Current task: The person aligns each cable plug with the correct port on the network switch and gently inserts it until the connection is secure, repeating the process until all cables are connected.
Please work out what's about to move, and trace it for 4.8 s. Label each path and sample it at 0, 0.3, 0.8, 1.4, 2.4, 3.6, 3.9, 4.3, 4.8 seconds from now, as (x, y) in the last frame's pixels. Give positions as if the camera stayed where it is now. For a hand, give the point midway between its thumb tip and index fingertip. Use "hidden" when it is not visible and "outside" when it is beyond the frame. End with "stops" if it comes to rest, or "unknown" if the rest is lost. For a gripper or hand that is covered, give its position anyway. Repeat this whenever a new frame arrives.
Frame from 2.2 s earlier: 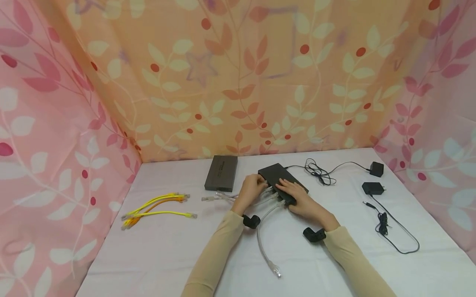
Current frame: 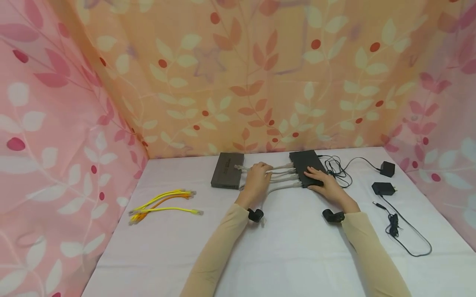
gray network switch: (228, 170) (228, 170) (229, 169) (229, 169) (230, 171) (230, 178) (230, 180) (229, 182) (230, 186)
gray ethernet cable: (271, 191) (271, 191) (271, 191) (272, 193) (276, 188) (278, 177) stops
left hand: (272, 170) (252, 166) (233, 173) (232, 175) (231, 178) unknown
right hand: (307, 181) (307, 178) (307, 177) (271, 192) (258, 197) (253, 181) stops

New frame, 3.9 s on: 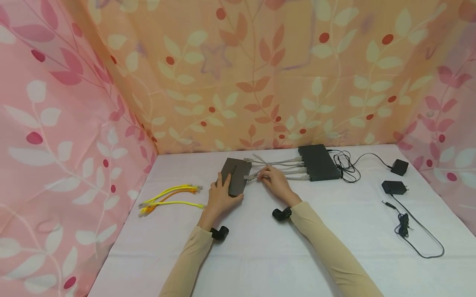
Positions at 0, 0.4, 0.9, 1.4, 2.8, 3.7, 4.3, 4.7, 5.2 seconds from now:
gray network switch: (235, 176) (234, 178) (234, 182) hidden (234, 193) (237, 194) (241, 195) (245, 196) (251, 197)

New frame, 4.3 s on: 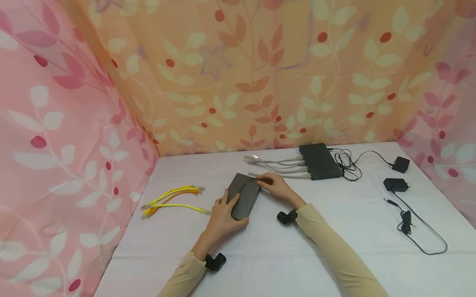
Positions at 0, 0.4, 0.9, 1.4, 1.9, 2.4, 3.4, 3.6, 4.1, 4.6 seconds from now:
gray network switch: (242, 196) (247, 196) (252, 197) (258, 196) (263, 195) stops
left hand: (243, 207) (247, 209) (252, 209) (258, 209) (262, 208) (265, 207) (275, 200) unknown
right hand: (256, 182) (260, 182) (266, 182) (272, 182) (277, 183) (283, 184) (300, 184) (309, 182) (342, 184) (366, 194)

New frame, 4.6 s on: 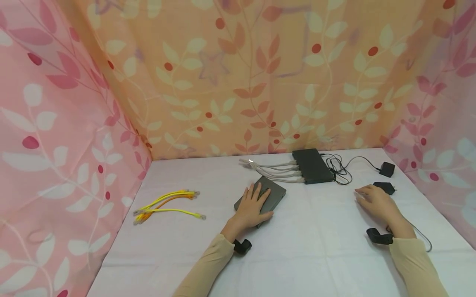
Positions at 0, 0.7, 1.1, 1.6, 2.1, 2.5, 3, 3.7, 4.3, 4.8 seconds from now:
black power adapter with bundled cord: (386, 189) (391, 212) (392, 211) (390, 210) (375, 203) (368, 198) (367, 198) (366, 204) (362, 209) (360, 207)
right hand: (357, 196) (373, 204) (379, 205) (382, 205) (366, 194) (355, 189) (339, 190) (316, 197) (300, 204) (291, 204)

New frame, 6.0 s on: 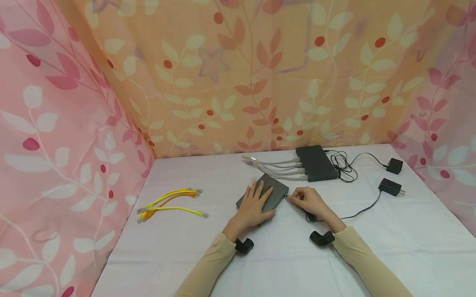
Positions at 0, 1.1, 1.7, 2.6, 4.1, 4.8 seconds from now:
right hand: (290, 201) (290, 201) (289, 200) (287, 197) (263, 213) (272, 217)

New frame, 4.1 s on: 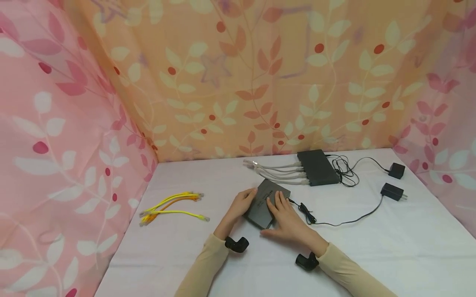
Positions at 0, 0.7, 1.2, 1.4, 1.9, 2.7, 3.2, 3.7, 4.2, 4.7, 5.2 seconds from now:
gray network switch: (267, 203) (269, 207) (273, 209) (276, 210) (281, 210) (289, 212) (289, 211) (289, 209) (292, 206) stops
left hand: (256, 189) (258, 196) (259, 200) (261, 202) (265, 206) (266, 209) (259, 206) (261, 204) (266, 203) (265, 207) (229, 214)
right hand: (264, 217) (273, 220) (280, 221) (284, 222) (292, 222) (305, 221) (299, 222) (289, 222) (295, 218) stops

